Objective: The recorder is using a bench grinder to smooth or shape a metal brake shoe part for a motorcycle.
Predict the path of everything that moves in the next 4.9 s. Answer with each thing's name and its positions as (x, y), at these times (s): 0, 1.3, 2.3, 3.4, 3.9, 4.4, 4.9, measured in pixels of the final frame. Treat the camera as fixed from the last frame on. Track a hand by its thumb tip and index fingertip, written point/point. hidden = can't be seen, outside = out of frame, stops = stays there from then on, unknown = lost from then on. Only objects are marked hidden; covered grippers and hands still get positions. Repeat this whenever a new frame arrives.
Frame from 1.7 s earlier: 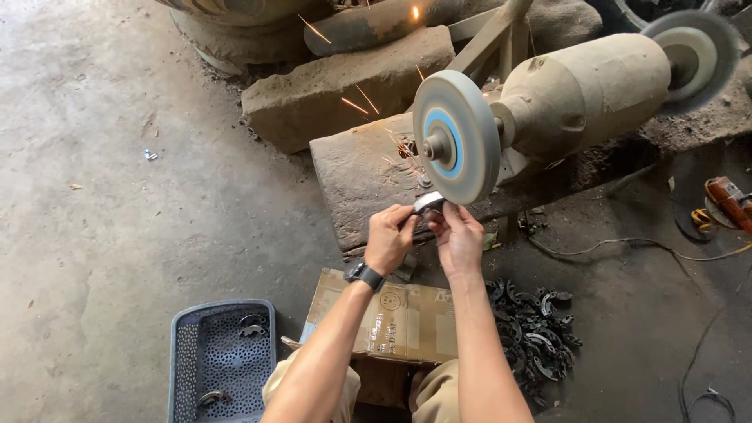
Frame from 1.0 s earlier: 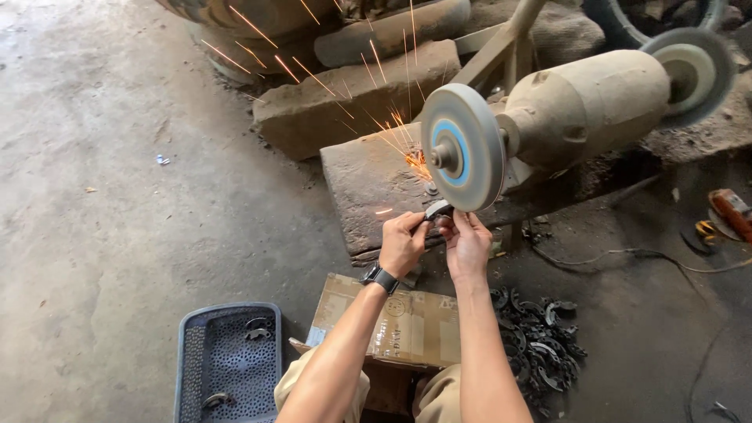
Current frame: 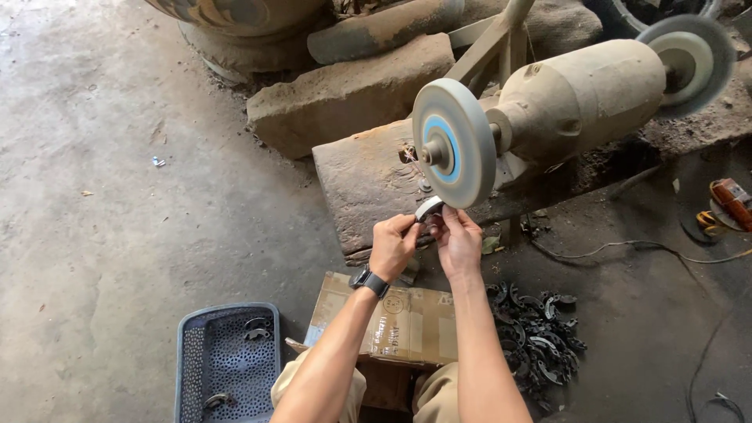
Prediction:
curved metal brake shoe: (429, 208) (426, 206) (424, 203) (437, 212) (435, 211) (435, 212) (445, 204)
left hand: (420, 224)/(416, 223) (413, 221)/(412, 216) (410, 217)/(408, 210) (428, 227)/(426, 229) (425, 227)/(425, 226) (416, 228)/(415, 221) (434, 220)/(435, 210)
right hand: (448, 207)/(439, 205) (445, 206)/(437, 202) (444, 206)/(436, 202) (461, 207)/(452, 204) (457, 207)/(448, 204) (453, 213)/(445, 210) (467, 205)/(458, 201)

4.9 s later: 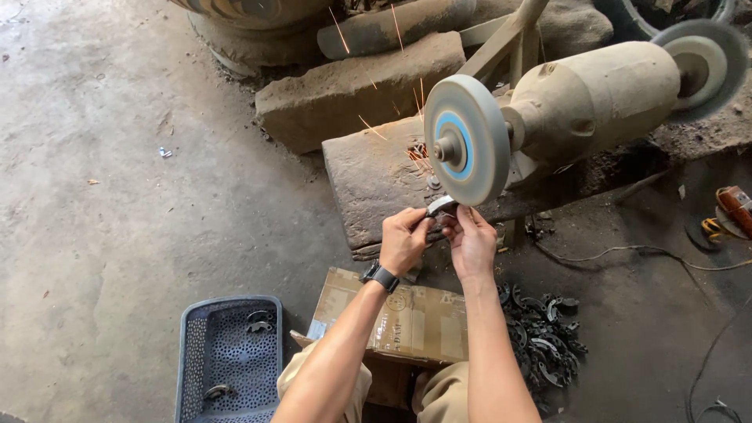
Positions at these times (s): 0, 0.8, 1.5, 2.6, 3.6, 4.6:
curved metal brake shoe: (442, 206) (432, 209) (449, 213) (454, 211) (447, 214) (426, 210)
left hand: (431, 221)/(432, 211) (414, 220)/(412, 211) (439, 218)/(440, 214) (447, 217)/(446, 211) (440, 221)/(440, 216) (405, 224)/(407, 214)
right hand: (464, 207)/(455, 202) (448, 215)/(440, 209) (472, 213)/(464, 208) (480, 212)/(471, 208) (476, 208)/(470, 203) (442, 215)/(433, 212)

